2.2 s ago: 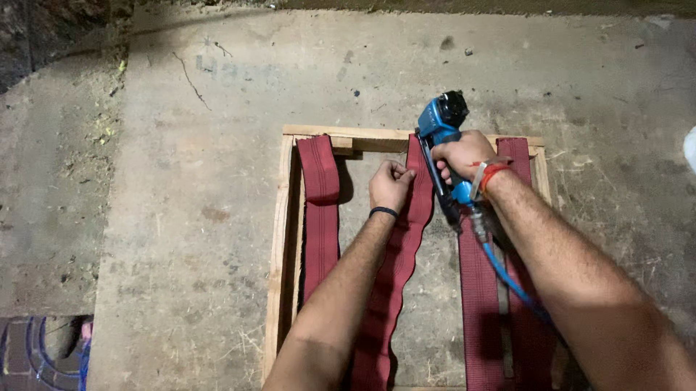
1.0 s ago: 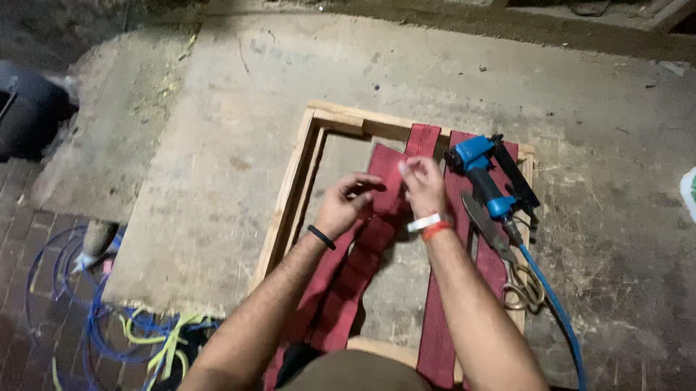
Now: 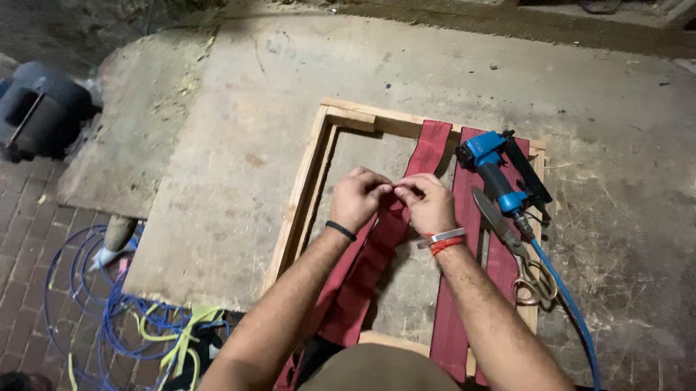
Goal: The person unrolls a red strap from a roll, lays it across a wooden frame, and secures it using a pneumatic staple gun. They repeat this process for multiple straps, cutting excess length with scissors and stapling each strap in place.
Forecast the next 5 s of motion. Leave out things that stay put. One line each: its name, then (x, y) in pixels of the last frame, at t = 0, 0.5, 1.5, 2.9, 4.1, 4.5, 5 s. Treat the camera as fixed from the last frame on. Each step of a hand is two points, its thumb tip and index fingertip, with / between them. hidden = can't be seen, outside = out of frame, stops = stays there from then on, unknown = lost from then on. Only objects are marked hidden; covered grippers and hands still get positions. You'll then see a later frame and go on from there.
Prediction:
blue pneumatic staple gun: (498, 171) (504, 180) (439, 138) (422, 128) (618, 223) (571, 248) (533, 257)
wavy red webbing strap: (350, 255) (361, 232) (380, 230) (379, 229) (367, 225) stops
left hand: (387, 188)/(386, 182) (407, 126)/(403, 123) (412, 128)/(407, 125) (405, 151)/(386, 109) (533, 278)/(522, 258) (522, 300)/(514, 284) (488, 309)/(483, 285)
right hand: (399, 189)/(400, 180) (495, 210)/(527, 176) (431, 146)/(432, 148) (415, 135)/(418, 140) (601, 217)/(577, 201) (693, 232)/outside outside

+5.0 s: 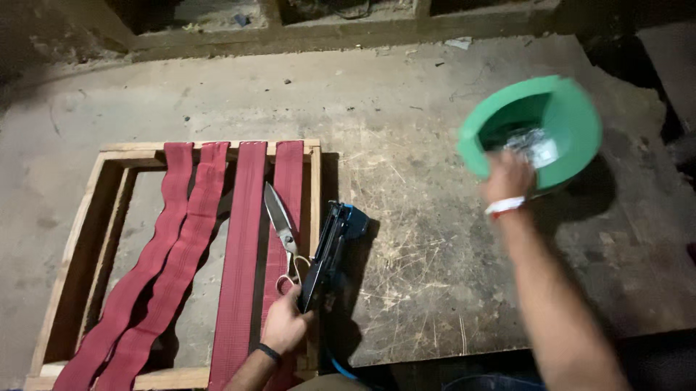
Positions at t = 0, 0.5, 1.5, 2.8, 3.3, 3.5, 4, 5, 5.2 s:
blue pneumatic staple gun: (333, 250) (331, 249) (337, 244) (348, 254) (351, 265) (351, 256) (369, 233) (221, 157) (224, 153)
wavy red webbing strap: (147, 266) (147, 266) (147, 266) (147, 266) (147, 266) (147, 266) (147, 266) (188, 253) (201, 254)
green foam-wrapped container: (530, 136) (463, 174) (473, 169) stops
strip of metal staples: hidden hidden hidden (430, 220) (360, 235) hidden hidden hidden hidden
left hand: (311, 312)/(309, 289) (311, 311)/(308, 292) (314, 306)/(310, 291) (332, 314)/(318, 295) (335, 312)/(324, 299) (333, 310)/(321, 295) (326, 322)/(324, 301) (204, 259)/(208, 239) (229, 294)/(225, 247)
right hand: (490, 172)/(485, 153) (444, 229)/(438, 213) (474, 182)/(479, 185) (429, 222)/(431, 216) (376, 238)/(363, 238) (380, 228)/(370, 228) (406, 207)/(384, 216) (211, 162)/(217, 164) (217, 157)/(222, 159)

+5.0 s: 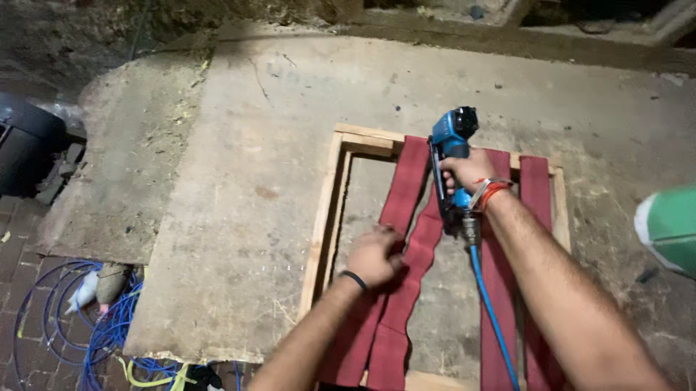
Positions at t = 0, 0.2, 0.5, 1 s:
blue pneumatic staple gun: (452, 161) (446, 155) (444, 152) (434, 149)
left hand: (404, 259)/(398, 237) (423, 298)/(409, 247) (422, 305)/(411, 252) (423, 305)/(412, 251)
right hand: (439, 163)/(443, 166) (437, 157)/(439, 160) (437, 160)/(440, 164) (427, 153)/(429, 157)

